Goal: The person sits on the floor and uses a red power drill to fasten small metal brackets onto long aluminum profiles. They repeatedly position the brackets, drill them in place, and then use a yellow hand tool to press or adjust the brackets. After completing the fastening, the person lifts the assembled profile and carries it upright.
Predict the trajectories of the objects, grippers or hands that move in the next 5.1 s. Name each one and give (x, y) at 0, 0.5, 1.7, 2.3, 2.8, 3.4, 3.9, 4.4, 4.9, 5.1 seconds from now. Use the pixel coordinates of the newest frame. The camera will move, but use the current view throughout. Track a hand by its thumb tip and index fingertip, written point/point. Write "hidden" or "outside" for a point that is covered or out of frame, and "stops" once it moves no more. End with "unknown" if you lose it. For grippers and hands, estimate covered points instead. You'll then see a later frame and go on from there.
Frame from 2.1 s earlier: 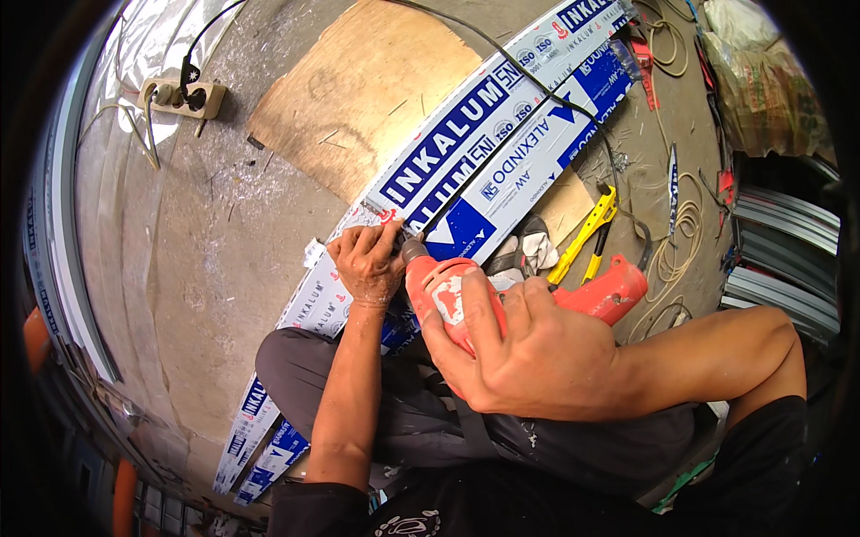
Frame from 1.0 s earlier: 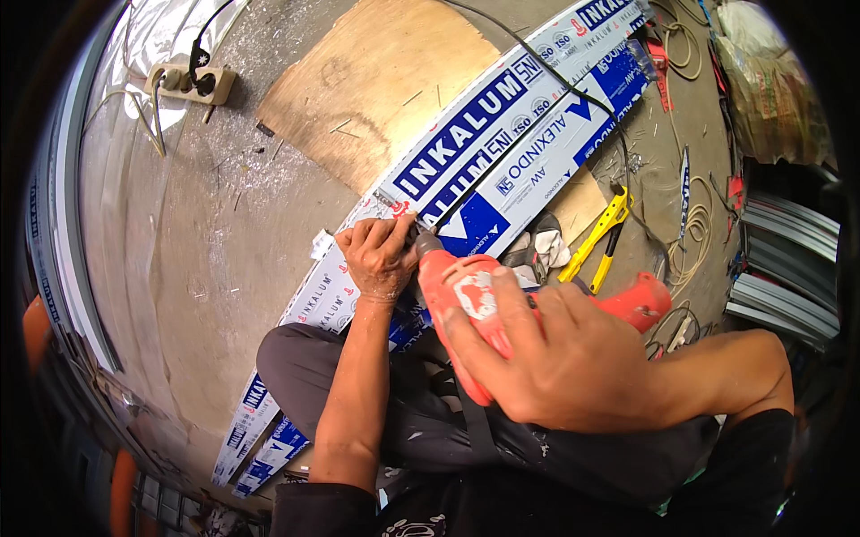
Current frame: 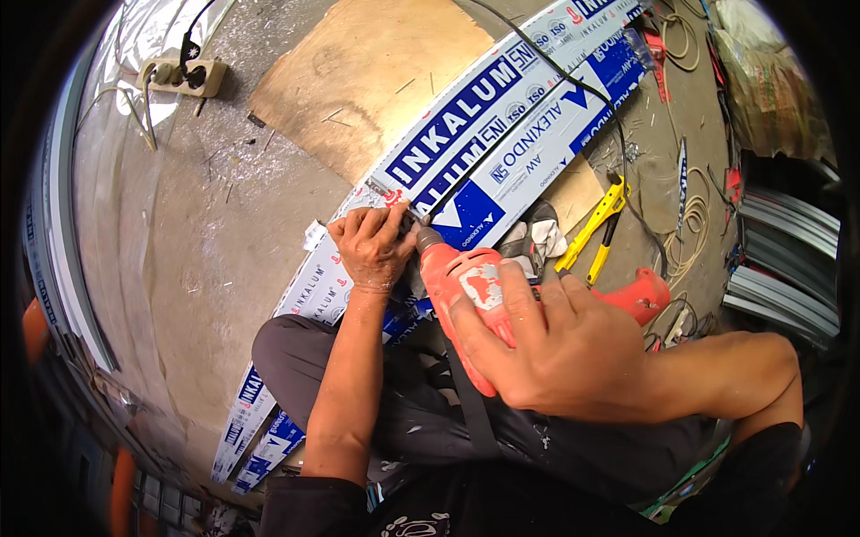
red power drill: (494, 298) (484, 297) (483, 300) (487, 305) (486, 310) (485, 308) (559, 245) (549, 104) (555, 112) (555, 112)
right hand: (501, 336)/(482, 301) (490, 333)/(477, 298) (480, 332)/(464, 292) (481, 335)/(462, 293) (476, 342)/(457, 296) (472, 338)/(455, 295) (570, 282)/(575, 205) (557, 106)/(538, 101) (574, 219)/(606, 231) (578, 223)/(605, 228)

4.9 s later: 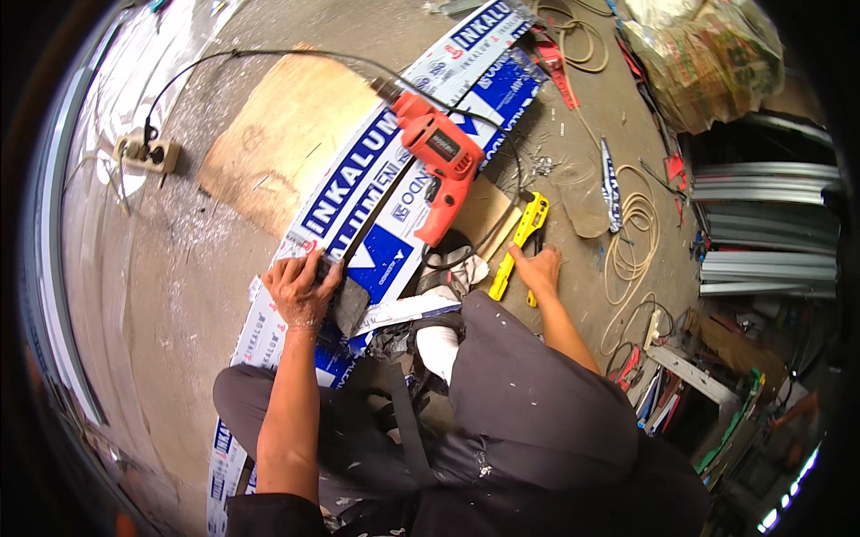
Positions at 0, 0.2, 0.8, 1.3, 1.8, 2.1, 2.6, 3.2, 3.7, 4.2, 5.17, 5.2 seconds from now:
yellow hand riveter: (521, 244) (525, 245) (442, 273) (370, 279) (366, 274) (367, 276) (356, 274) (370, 275) (439, 245) (544, 265) (520, 260) (520, 261)
left hand: (335, 266)/(318, 252) (339, 266)/(323, 252) (350, 263)/(331, 248) (347, 270)/(337, 248) (351, 267)/(338, 248) (350, 270)/(337, 247) (346, 270)/(334, 245) (343, 271)/(333, 247) (341, 265)/(326, 249) (334, 266)/(319, 251) stops
right hand: (505, 246)/(543, 251) (509, 248)/(539, 248) (473, 298)/(464, 263) (418, 292)/(407, 268) (418, 290)/(408, 266) (397, 297)/(406, 265) (427, 301)/(395, 250) (414, 300)/(411, 268) (454, 279)/(465, 254) (549, 277)/(548, 272) (534, 269)/(540, 258) (531, 271)/(537, 261)

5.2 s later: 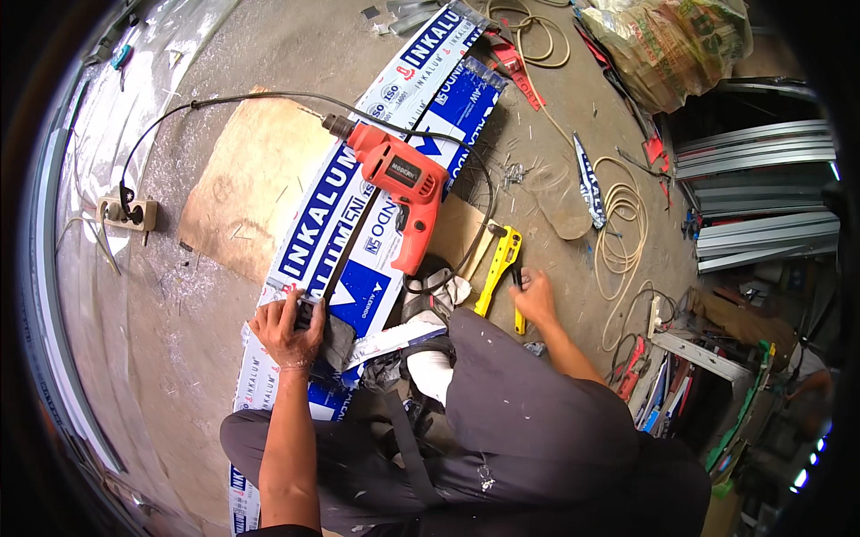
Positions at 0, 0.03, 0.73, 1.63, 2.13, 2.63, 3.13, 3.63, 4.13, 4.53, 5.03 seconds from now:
yellow hand riveter: (505, 271) (506, 272) (538, 271) (517, 287) (517, 287) (521, 279) (526, 266) (500, 268) (376, 325) (369, 321) (364, 315)
left hand: (317, 303)/(299, 290) (316, 304)/(299, 290) (318, 302)/(300, 289) (317, 304)/(300, 290) (317, 304)/(301, 291) (319, 304)/(301, 292) (321, 302)/(303, 289) (332, 300)/(310, 287) (337, 298)/(315, 287) stops
right hand: (522, 277)/(527, 265) (519, 280)/(524, 268) (547, 281)/(549, 268) (512, 225)/(506, 217) (512, 232)/(508, 219) (524, 302)/(537, 289) (537, 291)/(543, 270) (505, 299)/(505, 263) (422, 342)/(401, 298) (418, 340)/(398, 295) (417, 336)/(404, 302)

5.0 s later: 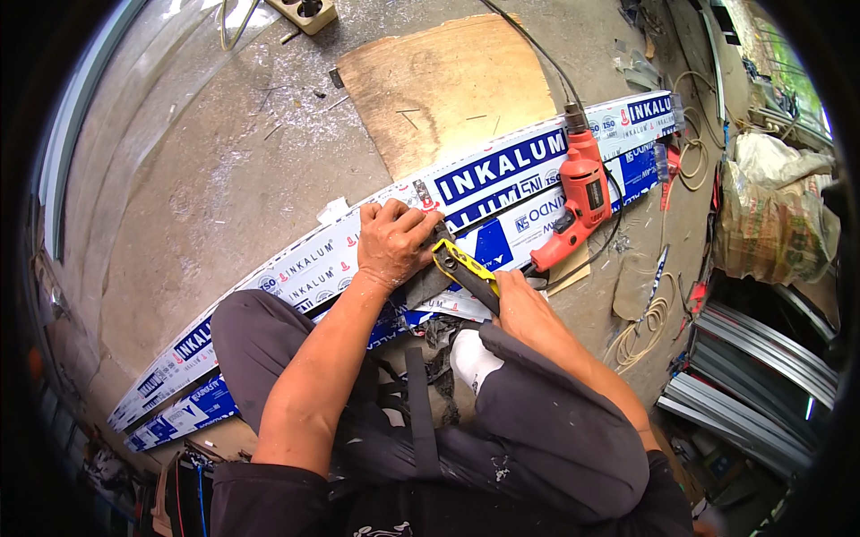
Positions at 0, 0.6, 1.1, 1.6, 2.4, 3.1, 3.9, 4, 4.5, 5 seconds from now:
red power drill: (585, 188) (585, 188) (585, 188) (585, 188) (585, 188) (585, 188) (585, 188) (585, 188) (577, 178) (715, 58)
yellow hand riveter: (469, 273) (464, 270) (476, 274) (487, 269) (467, 264) (477, 267) (495, 140) (468, 99) (454, 109) (454, 109)
right hand: (495, 319)/(499, 283) (489, 306)/(497, 282) (511, 314)/(500, 264) (516, 304)/(523, 248) (486, 295)/(498, 266) (484, 295)/(514, 275) (502, 181)/(522, 171) (482, 143)/(502, 132) (549, 192)/(588, 154) (729, 66)/(710, 46)

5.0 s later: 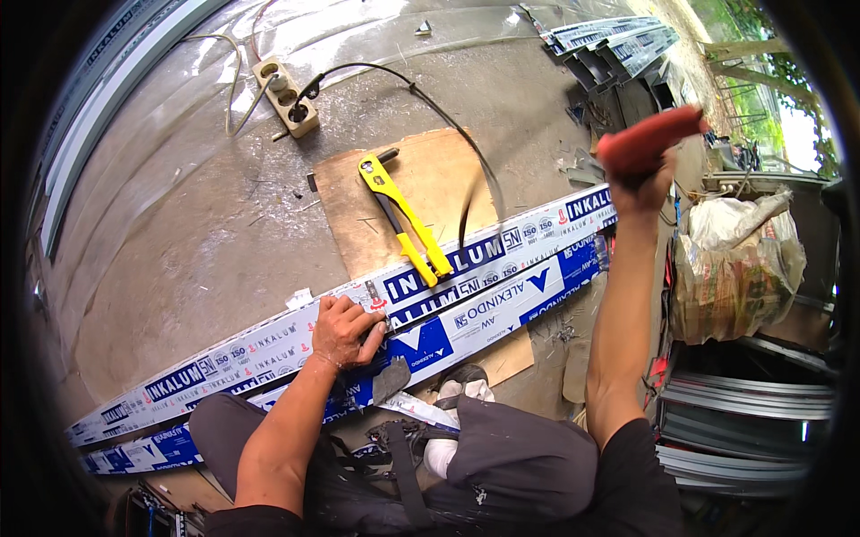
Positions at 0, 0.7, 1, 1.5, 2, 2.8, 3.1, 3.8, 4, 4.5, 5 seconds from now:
red power drill: (642, 142) (479, 169) (484, 186) stops
white INKALUM aluminum profile: (370, 298) (370, 298) (370, 298) (286, 342) (245, 373) (242, 368) (184, 377) (199, 403) (206, 405) (240, 436) (242, 433)
blue ALEXINDO aluminum profile: (396, 352) (396, 352) (396, 352) (299, 437) (273, 465) (275, 463) (223, 506) (231, 512) (234, 506) (250, 505) (246, 511)
left hand: (380, 327)/(380, 320) (382, 315)/(376, 311) (377, 346)/(375, 326) (273, 435)/(255, 379) (276, 428)/(255, 394) (276, 425)/(258, 393) (282, 421)/(280, 410) (299, 438)/(285, 427) (301, 428)/(297, 418) (294, 412)/(280, 390) (298, 439)/(272, 381)
right hand: (658, 146)/(639, 131) (491, 158)/(517, 162) (425, 250)/(452, 202) (407, 322)/(394, 290) (387, 333)/(376, 308) (365, 330)/(332, 297) (361, 329)/(308, 275) (377, 365)/(342, 314) (382, 362)/(340, 313) (393, 403)/(325, 347) (373, 405)/(310, 369)

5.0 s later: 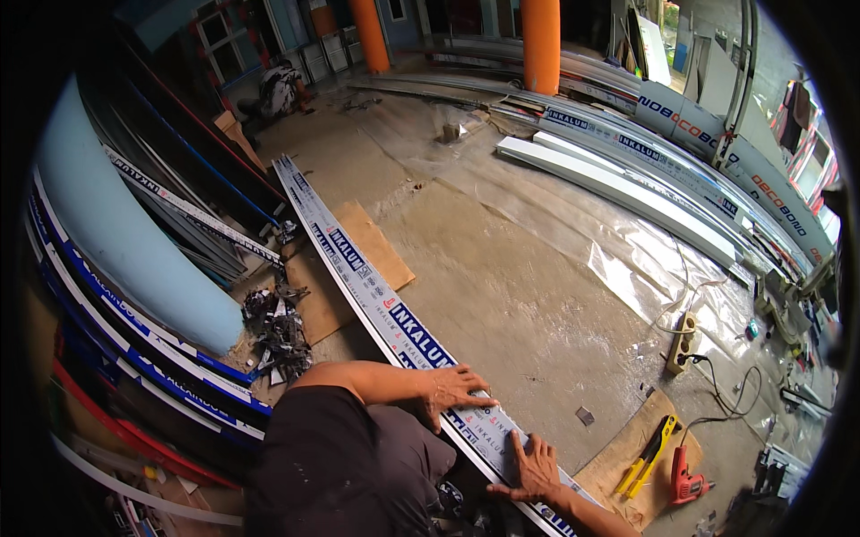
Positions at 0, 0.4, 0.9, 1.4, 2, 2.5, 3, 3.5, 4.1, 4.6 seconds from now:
white INKALUM aluminum profile: (443, 372) (433, 363) (435, 366) (507, 422) hidden hidden hidden hidden hidden hidden
blue ALEXINDO aluminum profile: (410, 372) (395, 350) (398, 353) (447, 408) (714, 535) hidden hidden hidden hidden hidden
left hand: (429, 425)/(496, 400) (410, 397)/(472, 372) (408, 392)/(476, 371) (483, 481)/(588, 432) (663, 485)/(628, 477) unknown
right hand: (491, 489)/(517, 431) (476, 462)/(496, 413) (490, 480)/(501, 416) outside/(631, 495) unknown

